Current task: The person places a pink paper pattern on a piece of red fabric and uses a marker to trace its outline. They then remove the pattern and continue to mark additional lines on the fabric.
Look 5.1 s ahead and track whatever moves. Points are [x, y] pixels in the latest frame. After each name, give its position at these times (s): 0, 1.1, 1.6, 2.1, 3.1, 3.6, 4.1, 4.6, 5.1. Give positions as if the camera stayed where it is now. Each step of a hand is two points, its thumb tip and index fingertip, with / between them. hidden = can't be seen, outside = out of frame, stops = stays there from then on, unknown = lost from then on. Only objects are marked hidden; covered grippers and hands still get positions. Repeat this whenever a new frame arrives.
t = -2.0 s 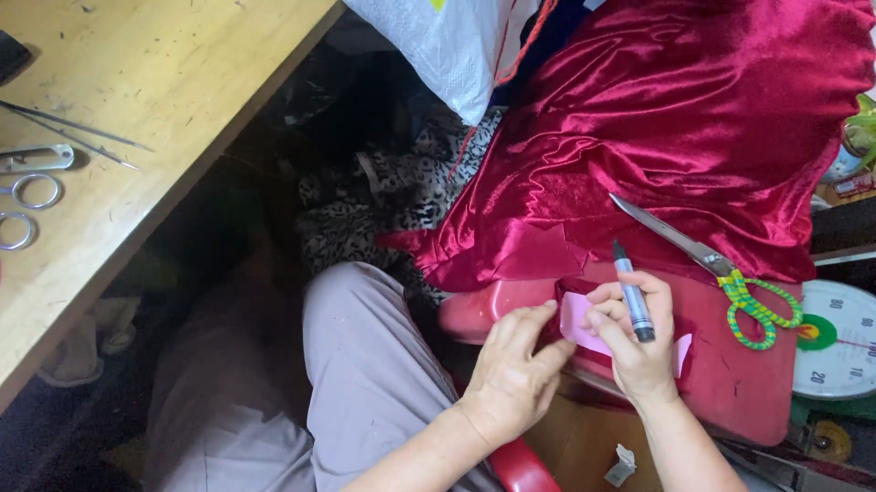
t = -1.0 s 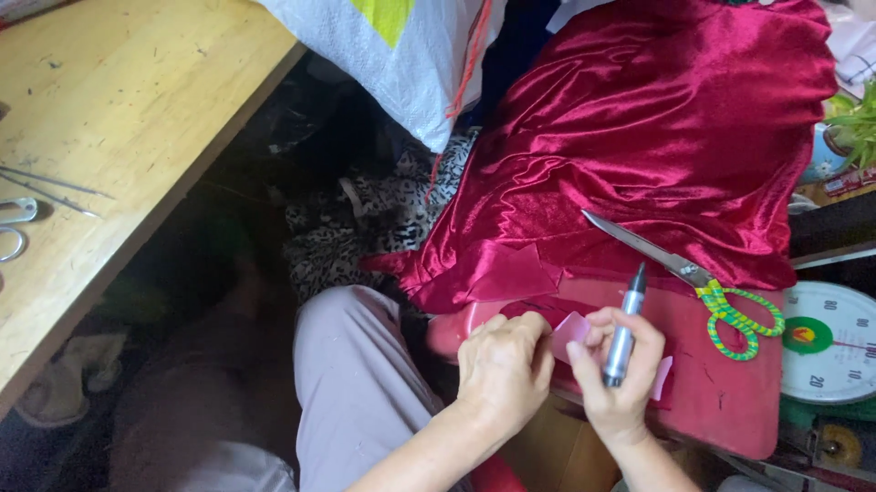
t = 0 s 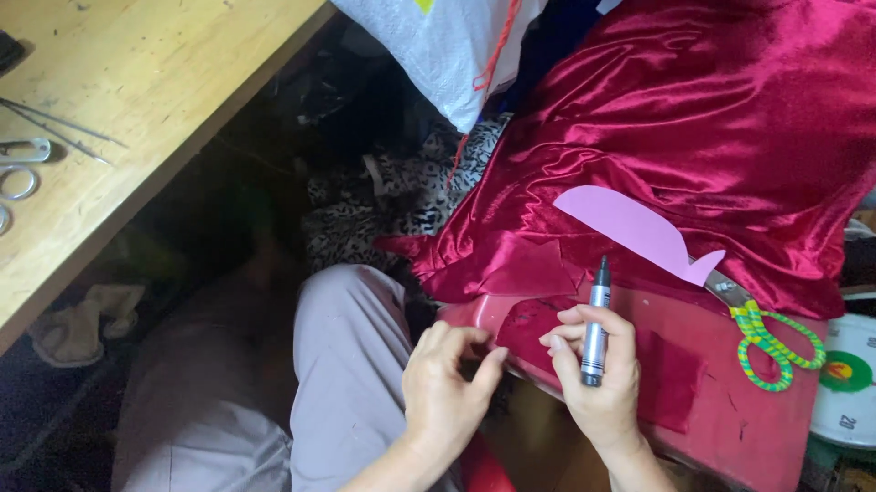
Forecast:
grey marker with black tip: [597, 323] [615, 314] [608, 314] [591, 314] [586, 339] [580, 358] [576, 355] [574, 356] [581, 355]
small red velvet fabric piece: [602, 364] [562, 341] [550, 342] [529, 340] [528, 343] [560, 352] stops
left hand: [501, 351]/[487, 344] [546, 368]/[531, 367] [535, 355]/[536, 361] [509, 362]/[511, 359] [498, 350]/[486, 350] [491, 347]/[489, 353] [491, 347]/[489, 354] [489, 348]/[488, 355] [491, 353]/[489, 362]
right hand: [554, 343]/[579, 313] [573, 334]/[609, 300] [561, 338]/[599, 303] [539, 338]/[578, 302] [590, 344]/[572, 314] [555, 356]/[555, 344] [551, 353]/[552, 343] [547, 353]/[548, 342] [558, 352]/[557, 342]

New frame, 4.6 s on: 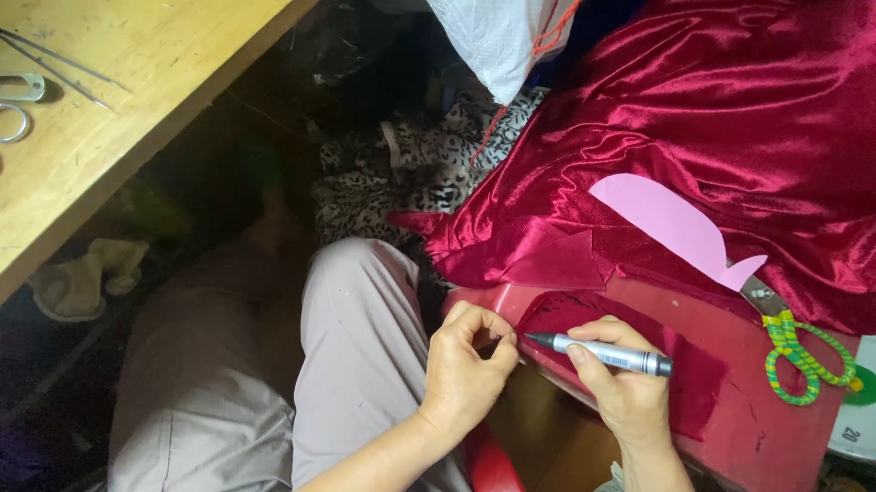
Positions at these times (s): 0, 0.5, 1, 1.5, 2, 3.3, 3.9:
grey marker with black tip: [600, 353] [607, 352] [605, 351] [602, 353] [849, 387] outside outside
small red velvet fabric piece: [616, 362] [616, 361] [616, 362] [612, 361] [621, 356] [681, 384] [676, 350]
left hand: [509, 337]/[508, 344] [511, 343]/[509, 352] [506, 339]/[504, 347] [500, 338]/[502, 341] [569, 306]/[564, 292] [642, 389]/[639, 367] [656, 291]/[651, 296]
right hand: [571, 348]/[572, 336] [582, 347]/[582, 337] [580, 345]/[579, 335] [575, 348]/[574, 337] [799, 377]/[823, 364] [851, 454]/outside outside

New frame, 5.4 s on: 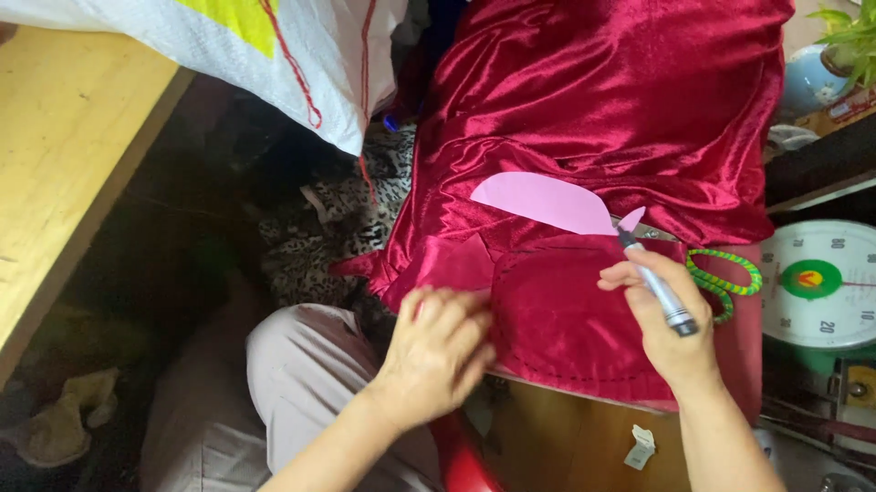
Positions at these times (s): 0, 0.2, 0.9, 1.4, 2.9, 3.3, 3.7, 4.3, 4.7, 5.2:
grey marker with black tip: [657, 282] [648, 294] [744, 290] [757, 312] [612, 298] stops
pink paper pattern: [552, 204] [552, 204] [564, 201] [549, 205] [572, 271] [566, 267] stops
left hand: [492, 347]/[490, 319] [474, 273]/[482, 253] [520, 175]/[499, 153] [493, 237]/[490, 220] [494, 362]/[490, 333] [582, 398]/[554, 314] [598, 393]/[567, 313] [592, 391]/[562, 313] stops
right hand: [634, 286]/[630, 257] [619, 306]/[624, 274] [706, 288]/[726, 266] [707, 311]/[745, 284] [582, 305]/[599, 279] stops

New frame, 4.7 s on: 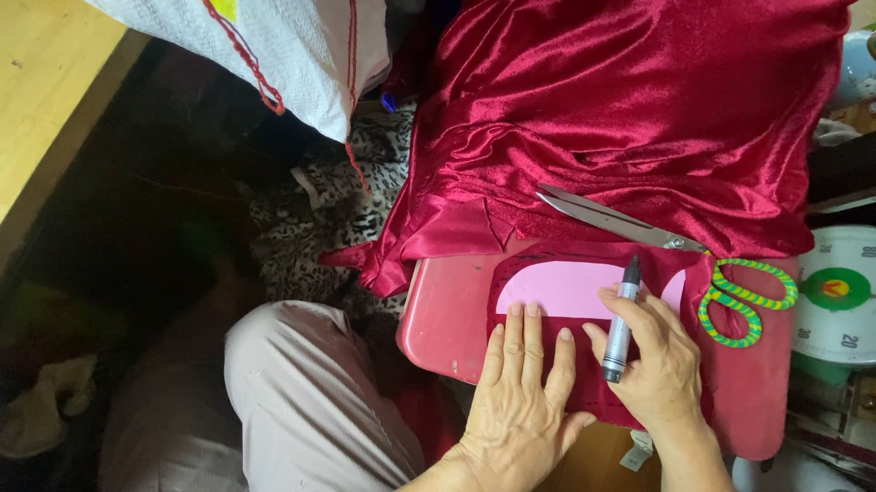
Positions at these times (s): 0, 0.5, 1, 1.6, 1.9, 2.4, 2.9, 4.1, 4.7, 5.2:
grey marker with black tip: [621, 317] [625, 321] [626, 319] [628, 319] [676, 288] [575, 253] [565, 263] [563, 262] stops
left hand: [594, 419]/[567, 332] [591, 417]/[567, 330] [591, 412]/[566, 325] [602, 408]/[567, 322] [611, 409]/[573, 322] [611, 410]/[576, 323] [572, 435]/[535, 353] [608, 403]/[566, 322] [623, 413]/[577, 324] [625, 410]/[578, 322]
right hand: [587, 324]/[609, 299] [594, 324]/[612, 296] [596, 322]/[612, 291] [596, 324]/[610, 293] [645, 294]/[635, 266] [565, 265]/[540, 253] [549, 272]/[541, 269] [544, 272]/[537, 265] [541, 276]/[534, 271] [540, 280]/[531, 274]

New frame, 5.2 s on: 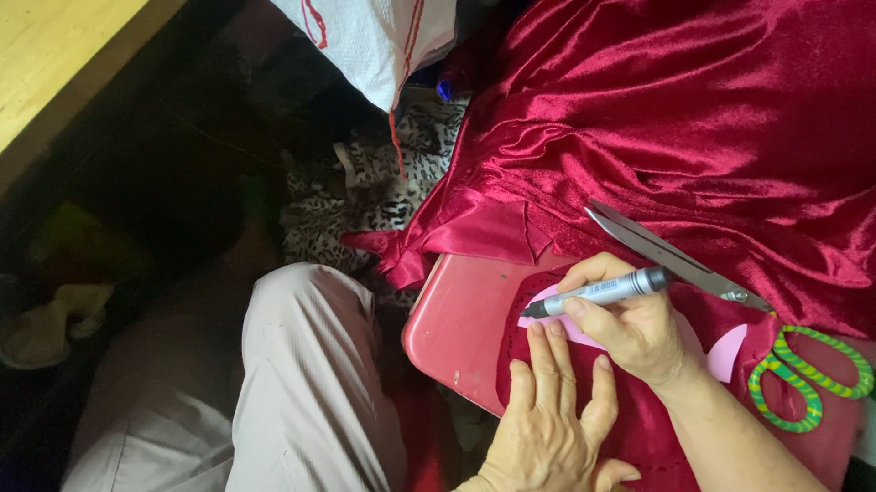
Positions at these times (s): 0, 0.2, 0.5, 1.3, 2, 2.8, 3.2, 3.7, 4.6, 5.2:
grey marker with black tip: [597, 292] [597, 293] [805, 243] [659, 273] outside [874, 383] outside [790, 371] [594, 284] [584, 291]
left hand: [640, 472]/[603, 358] [638, 471]/[602, 359] [633, 465]/[595, 355] [632, 458]/[587, 347] [575, 412]/[574, 335] [573, 413]/[574, 340] [575, 413]/[573, 340] [576, 412]/[573, 339] [624, 443]/[588, 347] [623, 453]/[594, 353]
right hand: [571, 301]/[562, 293] [575, 299]/[567, 292] [789, 231]/[769, 226] [634, 276]/[626, 265] outside/[849, 195] [811, 385]/[844, 359] [833, 366]/[857, 338] [727, 394]/[757, 351] [563, 297]/[578, 277] [551, 309]/[566, 289]

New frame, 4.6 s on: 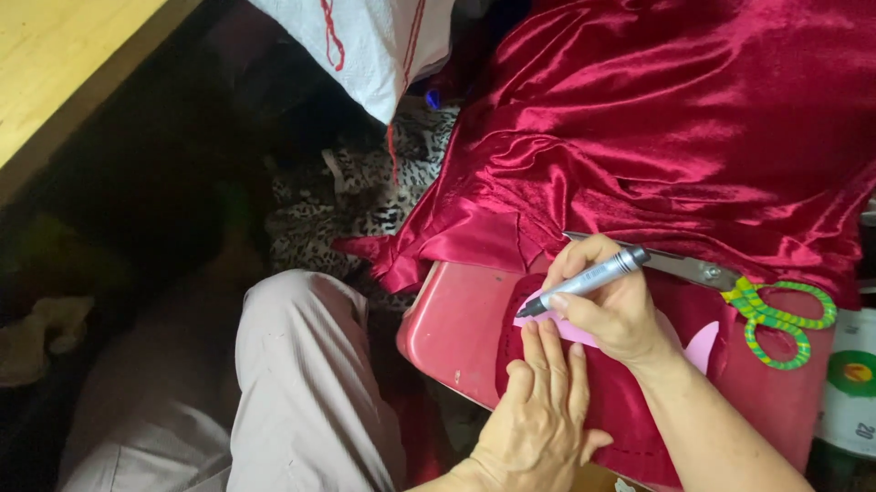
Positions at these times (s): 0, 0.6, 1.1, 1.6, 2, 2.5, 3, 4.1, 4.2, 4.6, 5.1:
grey marker with black tip: [583, 283] [574, 290] [579, 287] [574, 287] [581, 285] [573, 290] [590, 278] [622, 262] [615, 267] [619, 264] [634, 265]
left hand: [612, 431]/[576, 342] [611, 441]/[583, 348] [606, 435]/[580, 343] [597, 434]/[568, 339] [599, 440]/[571, 340] [598, 439]/[573, 341] [597, 438]/[573, 341] [603, 426]/[581, 332] [600, 420]/[582, 327] [599, 408]/[572, 314] [599, 404]/[569, 316]
right hand: [554, 296]/[568, 277] [543, 307]/[557, 288] [546, 300]/[564, 285] [541, 303]/[558, 284] [545, 298]/[565, 278] [541, 305]/[561, 284] [559, 288]/[581, 268] [587, 268]/[616, 253] [579, 272]/[604, 255] [581, 267]/[610, 253] [598, 269]/[623, 256]

